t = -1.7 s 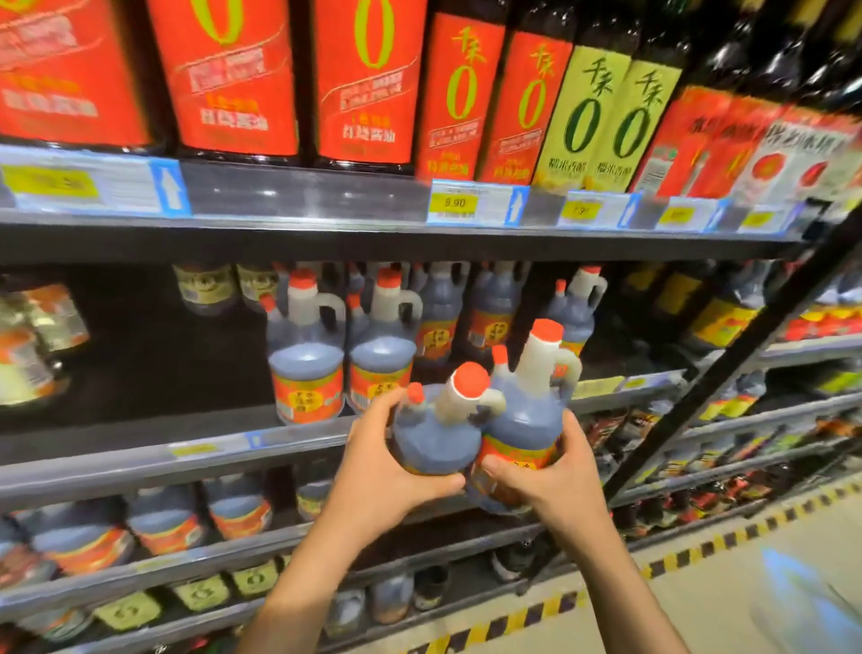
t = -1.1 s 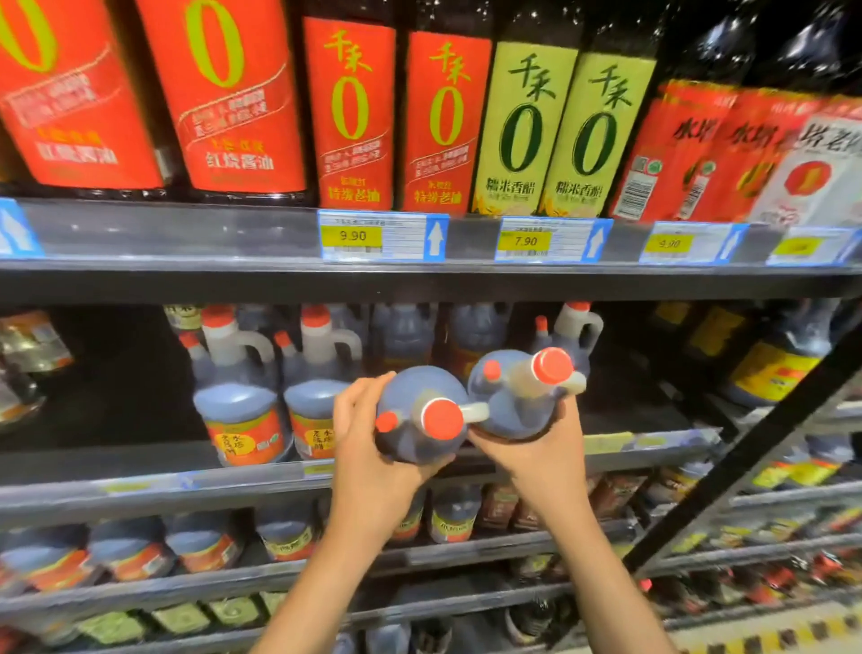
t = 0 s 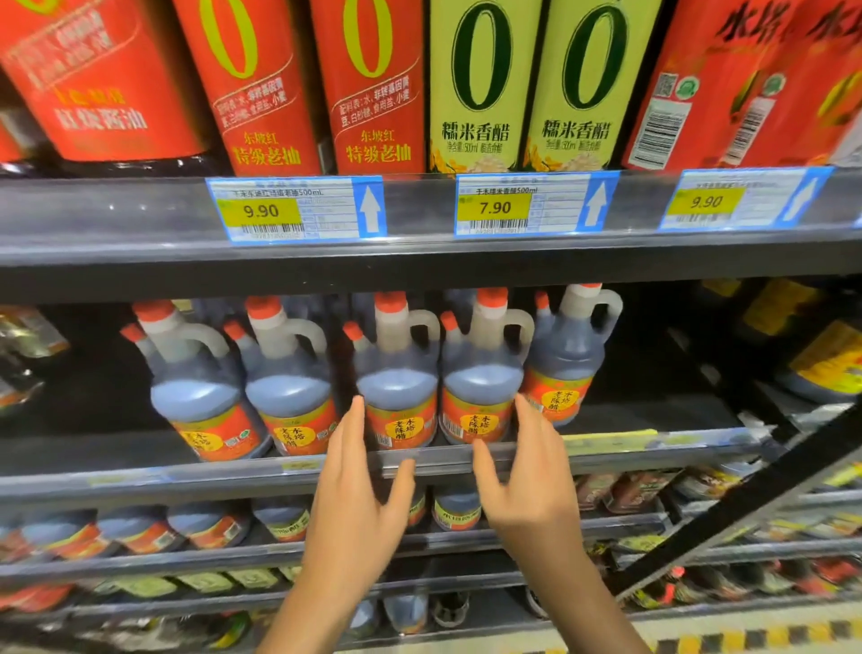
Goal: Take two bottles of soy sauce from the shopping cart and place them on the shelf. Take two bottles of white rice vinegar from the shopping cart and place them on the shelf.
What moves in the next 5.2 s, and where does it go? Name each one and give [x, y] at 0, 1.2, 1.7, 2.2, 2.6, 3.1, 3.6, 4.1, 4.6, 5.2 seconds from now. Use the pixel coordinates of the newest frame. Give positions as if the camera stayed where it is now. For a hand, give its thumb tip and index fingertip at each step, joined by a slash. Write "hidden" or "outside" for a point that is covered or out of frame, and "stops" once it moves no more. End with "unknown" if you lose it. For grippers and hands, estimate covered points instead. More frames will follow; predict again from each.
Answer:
left hand: [411, 457]/[357, 390] outside unknown
right hand: [479, 444]/[518, 399] outside unknown

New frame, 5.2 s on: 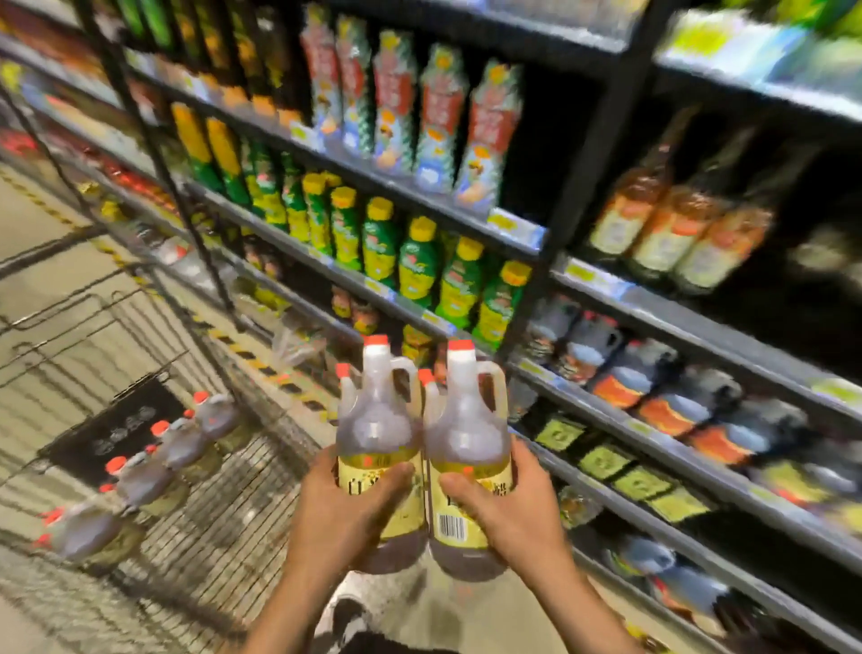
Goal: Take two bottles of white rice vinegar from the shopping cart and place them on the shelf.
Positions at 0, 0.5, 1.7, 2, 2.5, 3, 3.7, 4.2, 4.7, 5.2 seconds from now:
white rice vinegar jug with yellow label: [381, 458] [700, 545] [824, 283] [834, 286] [845, 279] [848, 261] [843, 255] outside outside hidden
white rice vinegar jug with yellow label: [467, 461] [835, 618] outside outside outside outside outside outside outside hidden
left hand: [408, 473]/[382, 458] [718, 583]/[673, 531] [828, 335]/[789, 284] [848, 324]/[772, 302] [791, 356]/[848, 314] [817, 332]/[848, 291] [801, 320]/[834, 275] [806, 310]/[770, 281] [676, 368]/[632, 331] [413, 559]/[357, 524]
right hand: [444, 486]/[469, 445] [757, 614]/[814, 594] [857, 327]/outside [852, 334]/outside [828, 341]/[853, 317] [827, 307]/[839, 306] [827, 325]/[851, 298] [814, 310]/[826, 311] [692, 360]/[682, 330] [439, 550]/[400, 480]

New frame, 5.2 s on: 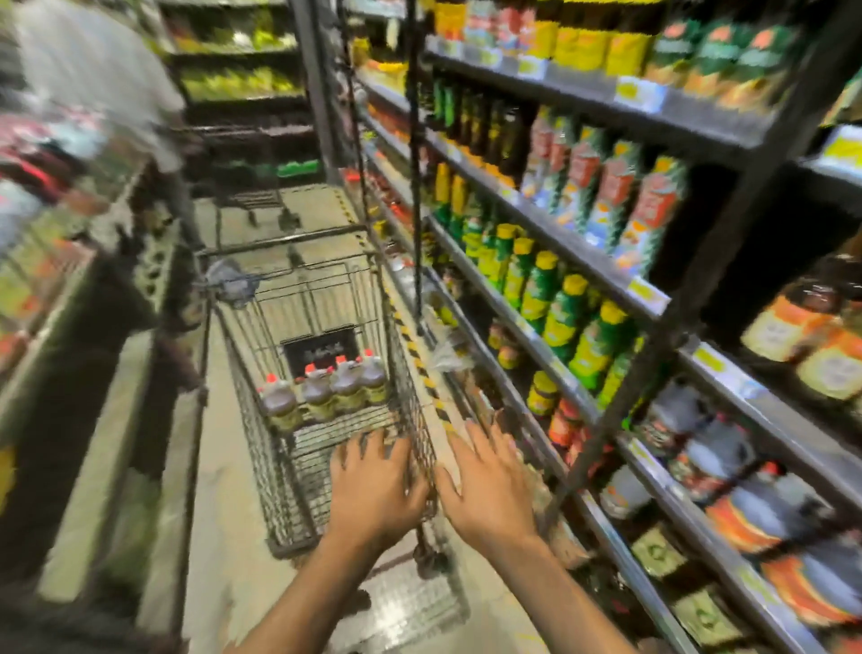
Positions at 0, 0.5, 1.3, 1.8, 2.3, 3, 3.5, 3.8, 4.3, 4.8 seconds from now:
white rice vinegar jug with yellow label: [318, 392] [318, 392] [318, 392] [315, 390] [324, 411] [330, 450] [335, 474] [336, 470] [321, 443] [344, 396]
white rice vinegar jug with yellow label: [346, 384] [346, 384] [346, 384] [350, 384] [354, 400] [365, 444] [372, 457] [371, 454] [371, 425] [419, 416]
left hand: [427, 471]/[408, 437] [299, 445]/[289, 438] [316, 372]/[304, 369] [318, 372]/[312, 372] [320, 399]/[323, 391] [336, 431]/[332, 415] [331, 460]/[330, 442] [341, 458]/[330, 443] [322, 436]/[311, 415] [322, 394]/[323, 362]
right hand: [441, 461]/[447, 424] [305, 433]/[319, 409] [334, 369]/[343, 360] [340, 373]/[334, 366] [342, 381]/[340, 385] [355, 431]/[351, 414] [355, 457]/[362, 423] [353, 452]/[359, 421] [330, 417]/[360, 395] [355, 390]/[403, 387]

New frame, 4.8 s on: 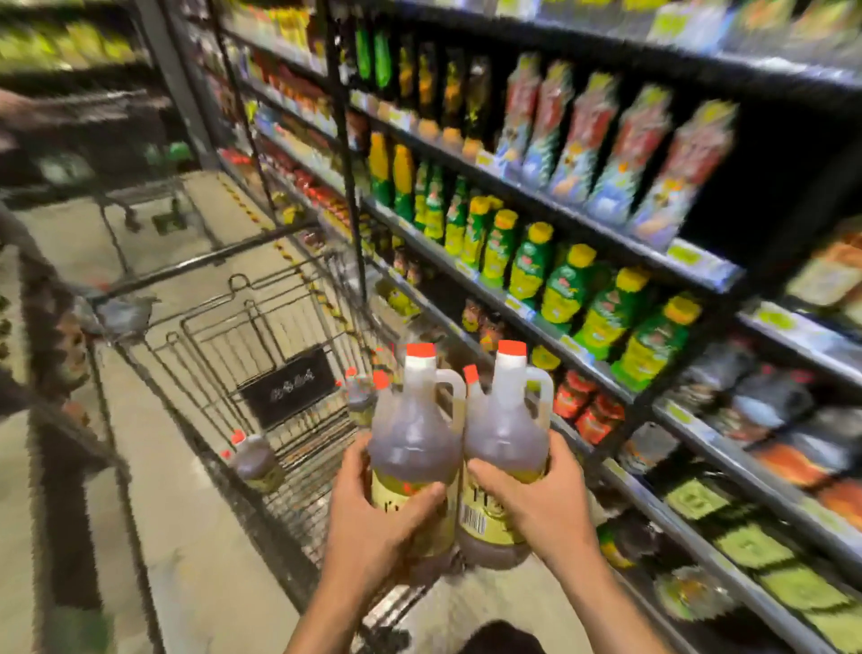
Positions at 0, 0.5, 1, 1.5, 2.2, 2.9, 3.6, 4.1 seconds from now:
white rice vinegar jug with yellow label: [414, 465] [837, 615] outside outside outside outside outside outside
white rice vinegar jug with yellow label: [504, 458] outside outside outside outside outside outside outside
left hand: [440, 498]/[400, 440] outside/[771, 554] outside outside outside outside outside outside
right hand: [471, 472]/[505, 439] outside outside outside outside outside outside outside

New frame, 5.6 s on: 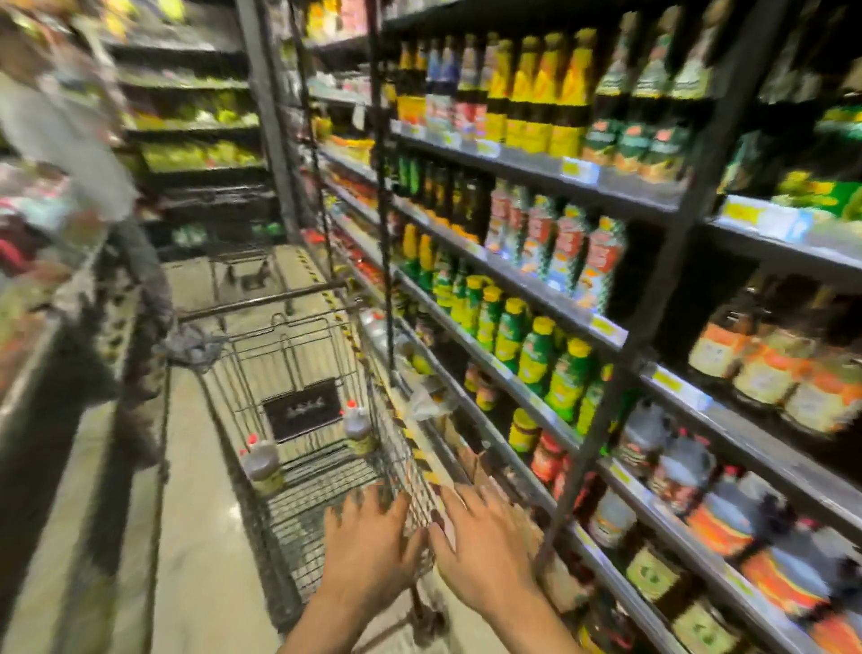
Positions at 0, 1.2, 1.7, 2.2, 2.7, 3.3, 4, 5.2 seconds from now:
white rice vinegar jug with yellow label: [263, 465] [263, 465] [264, 460] [295, 479] [310, 505] [305, 531] [291, 485] [363, 443]
white rice vinegar jug with yellow label: [358, 429] [358, 429] [353, 429] [348, 451] [345, 488] [342, 502] [342, 484] [424, 455]
left hand: [425, 526]/[406, 500] [293, 434]/[281, 434] [261, 456]/[255, 443] [287, 467]/[291, 463] [316, 492]/[305, 487] [302, 521]/[303, 511] [305, 483]/[280, 473] [364, 453]/[356, 442]
right hand: [429, 522]/[439, 491] [339, 411]/[346, 404] [347, 425]/[347, 408] [342, 442]/[338, 437] [338, 477]/[336, 467] [337, 506]/[331, 479] [314, 486]/[340, 470] [389, 438]/[430, 433]

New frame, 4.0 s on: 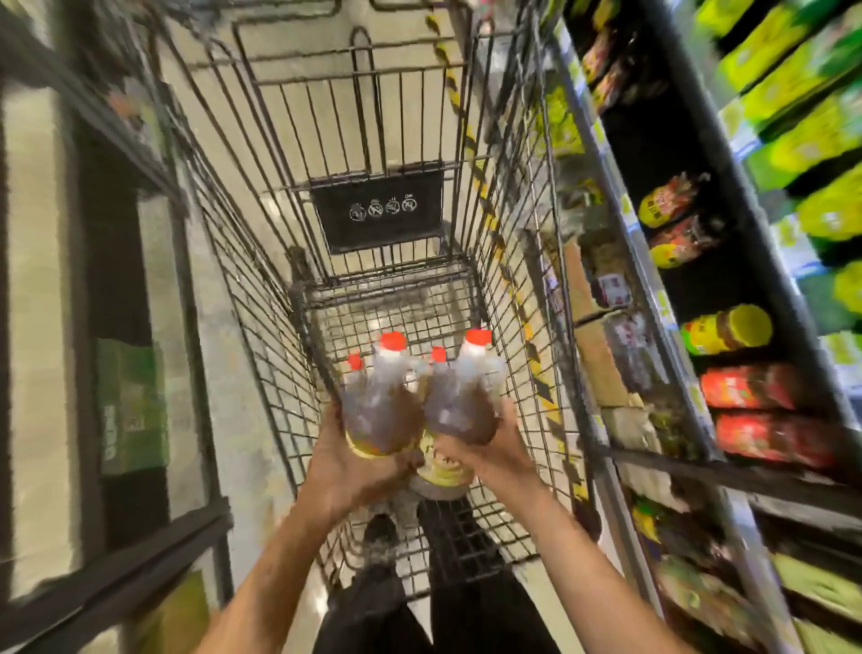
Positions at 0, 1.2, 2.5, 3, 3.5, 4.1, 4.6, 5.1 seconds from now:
white rice vinegar jug with yellow label: [381, 411] outside hidden outside outside outside outside outside
white rice vinegar jug with yellow label: [459, 409] outside hidden hidden outside outside outside outside
left hand: [420, 460]/[368, 408] outside unknown

